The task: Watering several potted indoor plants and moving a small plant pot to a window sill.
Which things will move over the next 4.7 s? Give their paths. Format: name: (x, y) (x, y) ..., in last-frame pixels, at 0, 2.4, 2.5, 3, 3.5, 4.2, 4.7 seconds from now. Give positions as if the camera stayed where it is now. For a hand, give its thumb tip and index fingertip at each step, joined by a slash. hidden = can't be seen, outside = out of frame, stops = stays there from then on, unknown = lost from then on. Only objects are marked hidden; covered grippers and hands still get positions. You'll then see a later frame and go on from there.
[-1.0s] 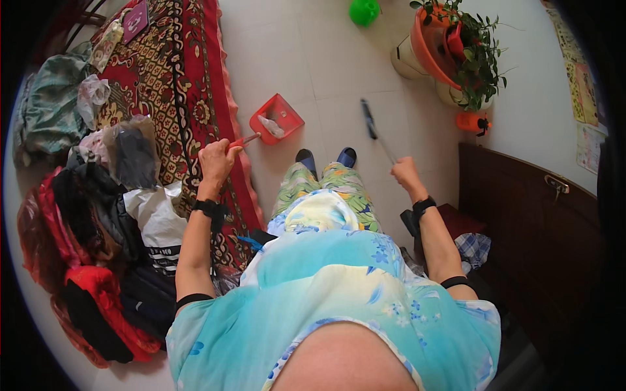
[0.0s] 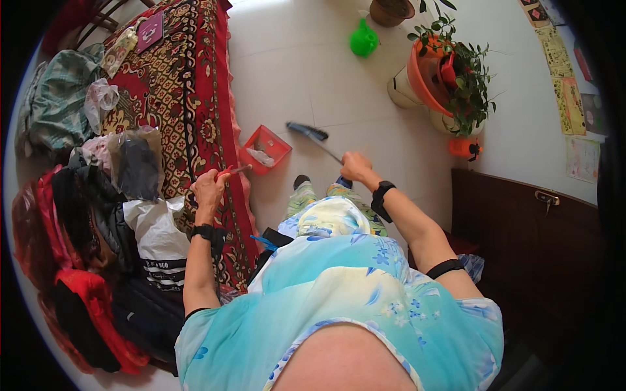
red long-handled dustpan: (264, 151) (414, 112) (416, 113) (406, 120) (428, 137) (455, 240) (443, 284)
broom with metal handle: (321, 145) (437, 158) (449, 183) (445, 202) (435, 195) (413, 290) (419, 301)
left hand: (227, 174)/(216, 181) (396, 89)/(387, 82) (399, 86)/(390, 78) (388, 85)/(376, 76) (427, 108)/(421, 98) (461, 227)/(464, 217) (446, 286)/(448, 285)
right hand: (348, 168)/(346, 165) (430, 205)/(431, 205) (434, 217)/(435, 219) (432, 212)/(429, 214) (413, 223)/(412, 226) (396, 302)/(395, 302) (404, 319)/(404, 315)

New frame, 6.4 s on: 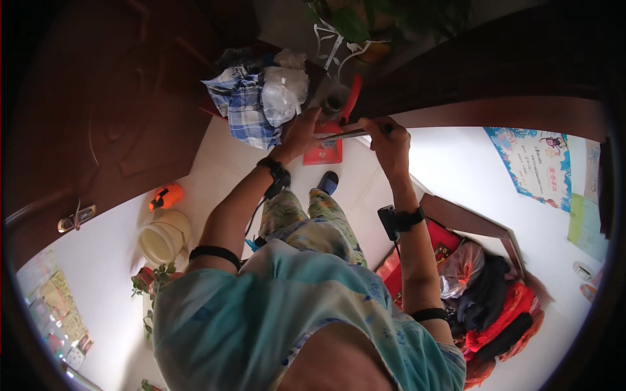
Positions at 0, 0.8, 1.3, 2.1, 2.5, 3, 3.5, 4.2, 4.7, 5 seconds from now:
broom with metal handle: (337, 136) (346, 121) (344, 121) (347, 106) (343, 108) stops
left hand: (323, 144)/(320, 106) (350, 135)/(349, 110) (348, 133)/(350, 110) (343, 121)/(347, 99) (314, 160)/(312, 149) (261, 261)/(254, 256) (306, 289)/(311, 292) (304, 327)/(306, 327) (297, 341)/(300, 338) (295, 352)/(298, 350)
right hand: (365, 122)/(369, 127) (357, 102)/(362, 106) (358, 117)/(366, 108) (379, 188)/(380, 186) (367, 186)/(369, 184) (329, 174)/(332, 171) (307, 183)/(310, 180) (238, 296)/(239, 291) (219, 322)/(219, 318) (215, 345)/(213, 341)

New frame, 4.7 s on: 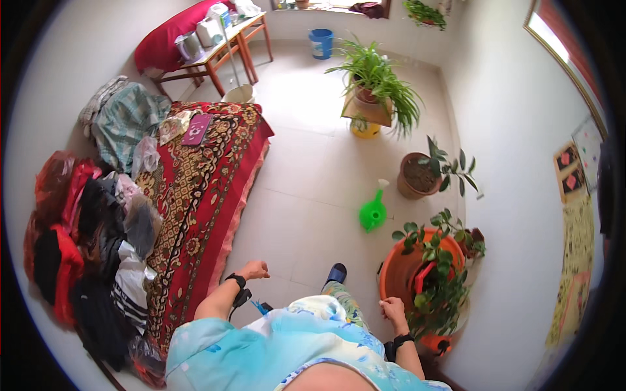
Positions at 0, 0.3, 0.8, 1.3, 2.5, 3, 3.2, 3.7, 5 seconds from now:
left hand: (268, 276)/(265, 273) (265, 248)/(261, 246) (277, 197)/(275, 196) (309, 196)/(309, 195) (281, 174)/(279, 174) (271, 146)/(269, 148) (268, 125)/(265, 128) (265, 88)/(262, 90) (306, 36)/(304, 39)
right hand: (381, 304)/(381, 306) (388, 241)/(391, 245) (361, 294)/(359, 298) (332, 307)/(326, 310) (368, 251)/(366, 254) (362, 141)/(362, 146) (341, 96)/(342, 100) (320, 55)/(321, 59) (333, 37)/(334, 40)

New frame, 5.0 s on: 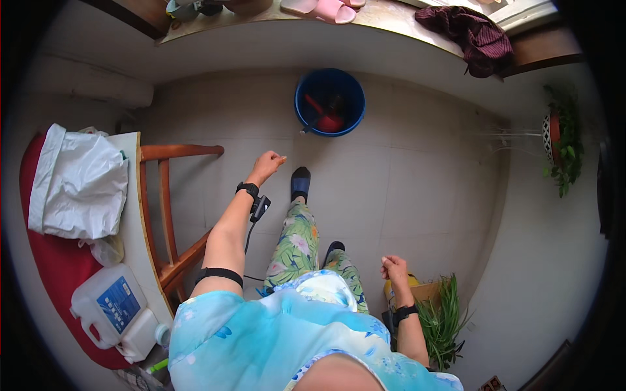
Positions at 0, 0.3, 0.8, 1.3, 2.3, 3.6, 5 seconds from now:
blue plastic bucket: (330, 102) (330, 102) (334, 109) (319, 124) (266, 231) (265, 340) (359, 368)
red plastic water scoop: (328, 120) (328, 120) (330, 117) (309, 138) (270, 242) hidden outside
long-handled metal ladle: (319, 117) (319, 117) (323, 121) (313, 142) (246, 212) (258, 362) hidden
left hand: (284, 159)/(280, 161) (296, 119)/(286, 118) (312, 120)/(301, 122) (298, 146)/(291, 145) (258, 262)/(251, 258) (290, 348)/(289, 344) (365, 374)/(369, 368)
right hand: (383, 259)/(382, 259) (365, 263)/(363, 264) (364, 264)/(362, 265) (325, 198)/(340, 181) (263, 184)/(253, 151) (287, 305)/(284, 301) outside

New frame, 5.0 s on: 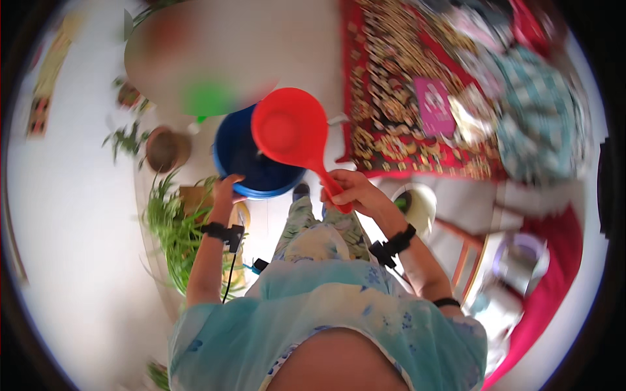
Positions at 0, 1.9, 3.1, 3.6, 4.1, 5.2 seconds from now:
blue plastic bucket: (252, 156) (254, 177) (219, 67) (215, 29) outside outside
red plastic water scoop: (292, 132) (415, 202) hidden hidden (337, 39) outside
long-handled metal ladle: hidden (289, 155) (247, 39) (229, 4) outside outside
white bucket with wire handle: (413, 208) (400, 221) hidden hidden (310, 72) outside
mop with green-tipped handle: (403, 202) (398, 210) hidden hidden hidden outside
left hand: (240, 176)/(238, 179) (228, 210)/(229, 200) (196, 86)/(198, 94) (195, 47)/(197, 55) (196, 12)/(198, 19) outside
right hand: (336, 200)/(323, 183) (404, 229)/(405, 231) unknown

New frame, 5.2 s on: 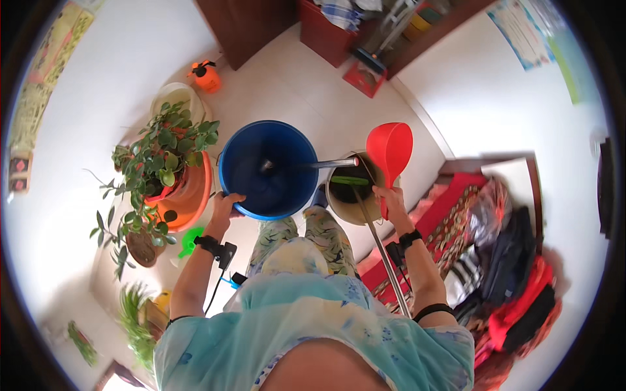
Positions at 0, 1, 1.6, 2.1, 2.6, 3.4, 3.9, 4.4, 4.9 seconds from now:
blue plastic bucket: (268, 170) (260, 149) (258, 118) (251, 113) (235, 115) (226, 120) stops
red plastic water scoop: (389, 152) (264, 35) (234, 44) (236, 44) (238, 36) (212, 67) (177, 102) (180, 114) (173, 114)
long-handled metal ladle: (311, 164) (272, 115) (267, 91) (264, 99) (253, 109) (227, 129) hidden hidden hidden
white bucket with wire handle: (356, 189) (290, 84) (265, 71) (267, 67) (266, 66) (265, 59) stops
mop with green-tipped handle: (377, 239) (344, 77) (325, 16) (324, 21) stops
left hand: (242, 196)/(238, 195) (264, 183)/(261, 191) (265, 146)/(262, 152) (246, 135)/(238, 141) (237, 132)/(223, 141) (287, 202)/(287, 206) (267, 224)/(270, 225) (265, 229)/(270, 229) (260, 224)/(265, 224)
right hand: (378, 187)/(381, 193) (283, 54)/(292, 54) (259, 51)/(266, 47) (260, 50)/(267, 47) (260, 49)/(265, 44) (236, 70)/(244, 66) (194, 98)/(191, 95) (193, 111)/(192, 111) (190, 110)/(190, 111)

